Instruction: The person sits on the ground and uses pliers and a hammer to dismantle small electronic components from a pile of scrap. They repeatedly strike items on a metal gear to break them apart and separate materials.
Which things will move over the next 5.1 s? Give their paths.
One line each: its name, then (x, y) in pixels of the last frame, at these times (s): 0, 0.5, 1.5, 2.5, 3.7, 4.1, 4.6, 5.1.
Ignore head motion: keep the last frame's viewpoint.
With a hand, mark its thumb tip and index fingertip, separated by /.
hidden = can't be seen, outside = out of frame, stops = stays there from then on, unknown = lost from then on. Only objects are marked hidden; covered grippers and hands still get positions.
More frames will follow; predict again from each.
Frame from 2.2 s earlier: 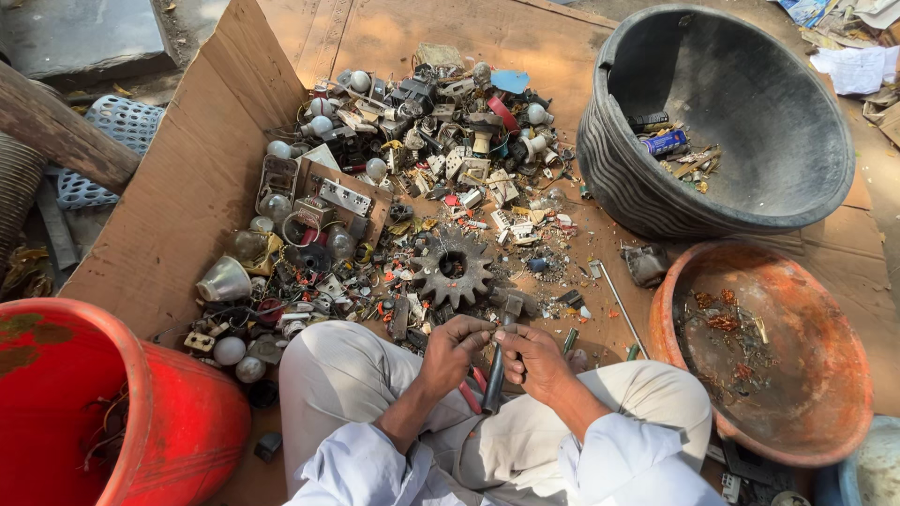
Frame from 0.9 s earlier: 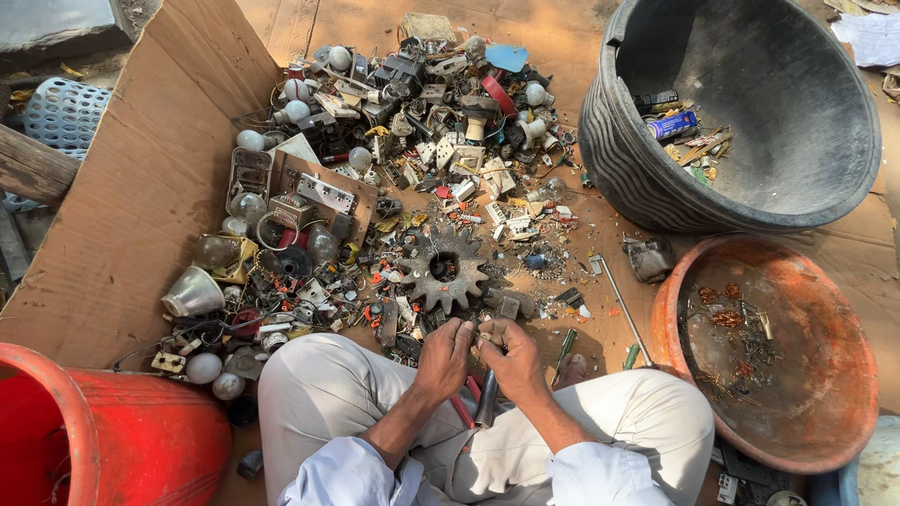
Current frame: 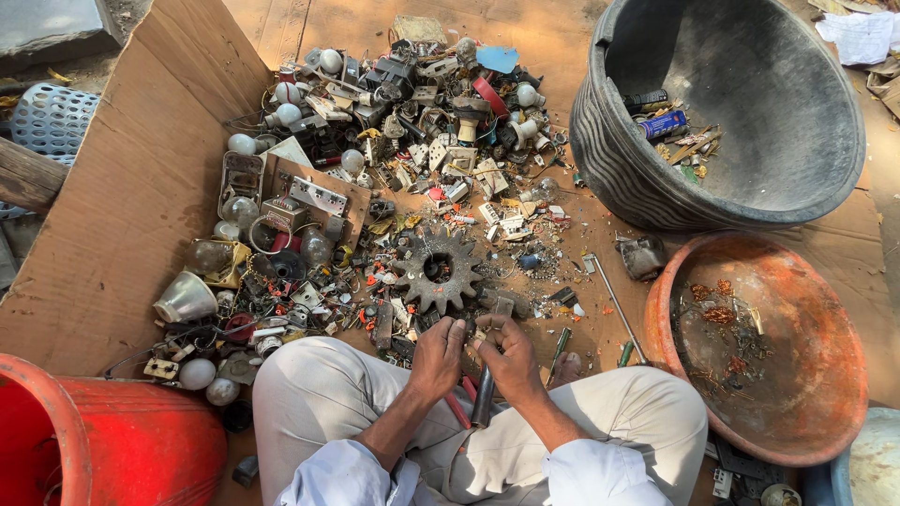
small white cylindrical component: hidden hidden (462, 201) (462, 201) (462, 201) (483, 206) (498, 234) (456, 290)
left hand: (461, 322)/(454, 340) (471, 327)/(466, 333) (408, 280)/(404, 274) (405, 273)/(404, 269) (412, 272)/(412, 268) (414, 265)/(412, 261) (455, 282)/(432, 243) (447, 290)/(447, 277)
right hand: (477, 342)/(476, 328) (491, 329)/(480, 327) (467, 192)/(470, 202) (493, 230)/(489, 225) (532, 204)/(527, 202) (489, 209)/(488, 201) (502, 242)/(506, 241) (469, 290)/(464, 281)

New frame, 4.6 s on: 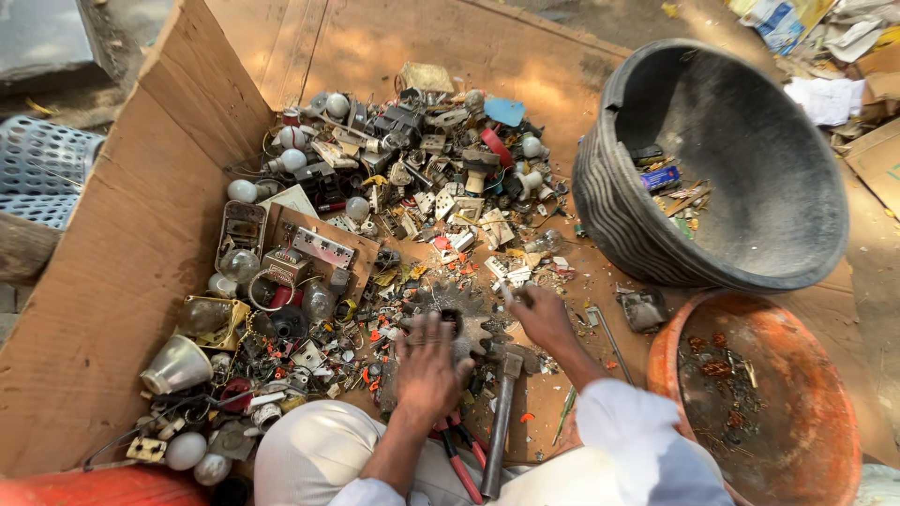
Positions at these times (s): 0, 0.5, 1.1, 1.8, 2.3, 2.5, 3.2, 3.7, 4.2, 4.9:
metal-handled hammer: (503, 409) (503, 409) (503, 409) (503, 409) (503, 409) (503, 409) (503, 409) (494, 414) (517, 394) (470, 356)
small white cylindrical component: (506, 294) (465, 357) (432, 317) (441, 323) (440, 318) (425, 321) (435, 330) (416, 334) stops
thin metal ring: hidden hidden hidden (499, 332) (485, 363) (493, 359) (762, 222) hidden hidden hidden
left hand: (464, 348)/(441, 307) (457, 359)/(456, 343) (429, 328)/(428, 320) (437, 331)/(449, 327) (431, 331)/(442, 335) (424, 330)/(431, 334) (431, 343)/(432, 338) (405, 344)/(404, 337) (408, 346)/(394, 325) (406, 348)/(382, 321)
right hand: (510, 302)/(513, 300) (479, 358)/(473, 348) (485, 257)/(485, 257) (526, 327)/(517, 327) (511, 368)/(502, 362) (517, 367)/(509, 361) (526, 362)/(519, 357) (478, 417)/(501, 384) (513, 378)/(510, 382) (462, 389)/(467, 376)

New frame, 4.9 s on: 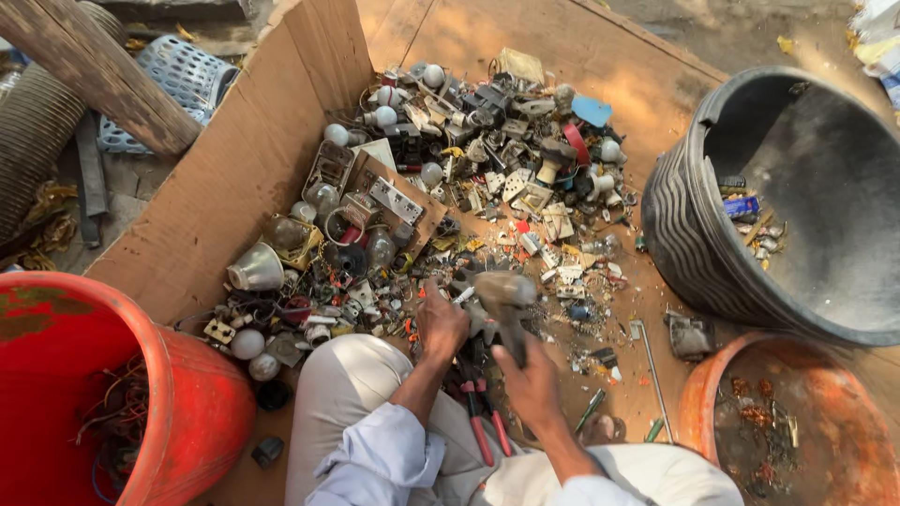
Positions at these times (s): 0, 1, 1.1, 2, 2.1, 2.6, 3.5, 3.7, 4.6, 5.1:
metal-handled hammer: (512, 326) (598, 348) (508, 319) (514, 417) stops
small white cylindrical component: (464, 295) (469, 298) (467, 296) (510, 344) (510, 361) (522, 396) (516, 399) (514, 410) (511, 378) (515, 394)
left hand: (452, 307)/(435, 279) (456, 312)/(438, 283) (456, 309)/(437, 282) (490, 344)/(495, 343) (498, 358)/(503, 351) (517, 398)/(519, 408) (510, 400)/(511, 401) (506, 409)/(511, 421) (503, 377)/(511, 389) (512, 398)/(515, 389)
right hand: (500, 351)/(506, 343) (547, 354)/(539, 336) (493, 335)/(508, 336) (531, 366)/(537, 346) (526, 368)/(520, 357) (530, 400)/(523, 390) (536, 395)/(528, 394) (537, 404)/(526, 406) (522, 386)/(519, 368) (531, 377)/(514, 378)

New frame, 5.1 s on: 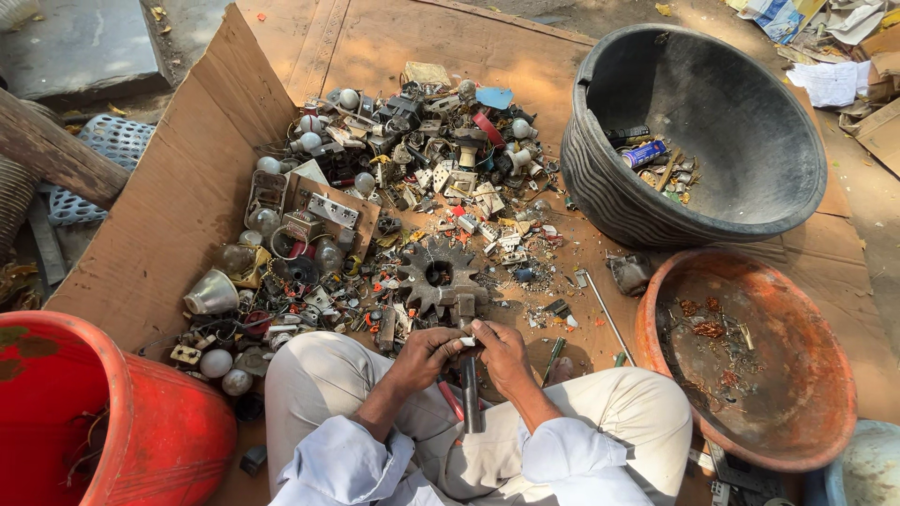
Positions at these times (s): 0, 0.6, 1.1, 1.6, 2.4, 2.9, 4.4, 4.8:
small white cylindrical component: (467, 340) (465, 337) (450, 314) (449, 316) (440, 316) (462, 324) (467, 326) (463, 343)
left hand: (462, 342)/(467, 336) (459, 339)/(461, 336) (444, 319)/(452, 316) (444, 318)/(452, 316) (442, 316)/(453, 313) (477, 337)/(475, 324) (467, 338)/(464, 332) (460, 340)/(462, 345)
right hand: (478, 322)/(465, 328) (492, 321)/(474, 326) (509, 312)/(490, 312) (504, 333)/(499, 304) (500, 326)/(505, 292) (486, 328)/(494, 290) (476, 337)/(482, 335) (467, 346)/(473, 339)

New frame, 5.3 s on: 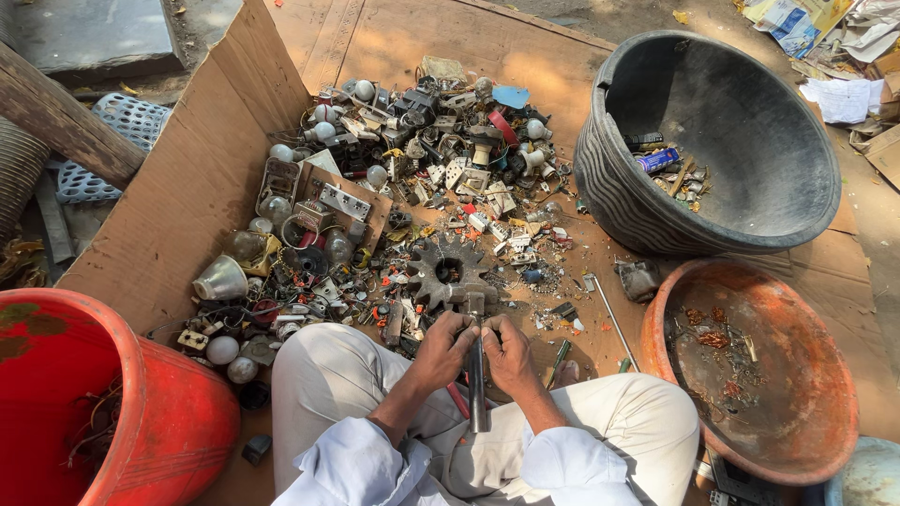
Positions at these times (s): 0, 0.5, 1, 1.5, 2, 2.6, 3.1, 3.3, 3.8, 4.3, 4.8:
left hand: (472, 330)/(469, 329) (470, 328)/(475, 338) (471, 324)/(474, 334) (469, 318)/(472, 334) (469, 324)/(473, 335) (472, 325)/(474, 338) (473, 323)/(475, 337) (472, 322)/(478, 333) (470, 331)/(472, 338) (473, 345)/(469, 335) (432, 312)/(427, 296)
right hand: (484, 330)/(486, 332) (479, 332)/(486, 331) (478, 332)/(484, 332) (480, 328)/(485, 329) (481, 331)/(481, 320) (483, 331)/(477, 325) (484, 324)/(481, 324) (479, 332)/(477, 327) (615, 314)/(624, 302) (492, 325)/(486, 323) (510, 312)/(500, 310)

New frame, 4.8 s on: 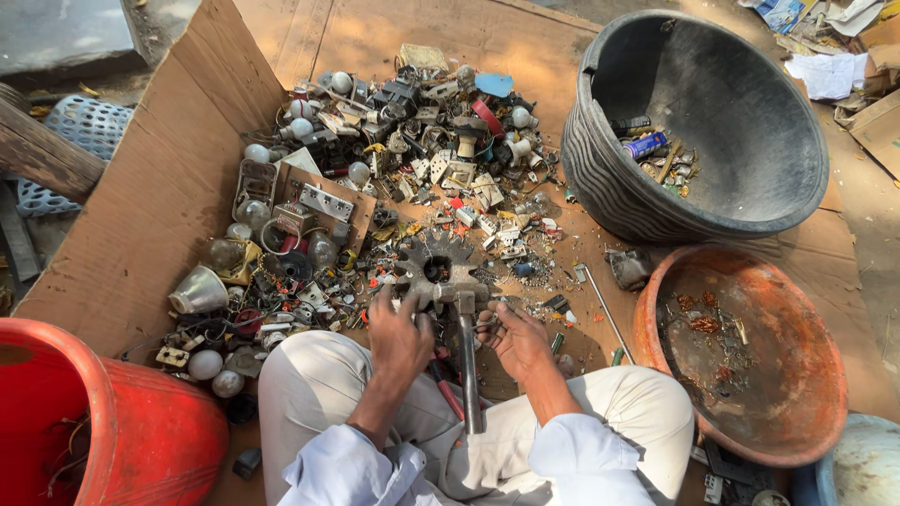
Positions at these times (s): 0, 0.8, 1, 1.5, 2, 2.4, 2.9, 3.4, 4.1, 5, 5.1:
left hand: (422, 312)/(416, 296) (456, 314)/(462, 327) (427, 303)/(437, 311) (433, 311)/(435, 305) (371, 270)/(374, 261) (362, 249)/(366, 244) (391, 259)/(400, 251) (403, 275)/(405, 265) (349, 257)/(322, 248) (446, 298)/(457, 292) (427, 291)/(434, 280)
right hand: (502, 307)/(492, 305) (486, 320)/(480, 318) (503, 316)/(495, 310) (499, 312)/(492, 305) (494, 268)/(493, 266) (420, 319)/(418, 309) (436, 310)/(437, 304) (737, 310)/(750, 301) (492, 224)/(500, 214) (478, 318)/(477, 326) (522, 305)/(522, 305)

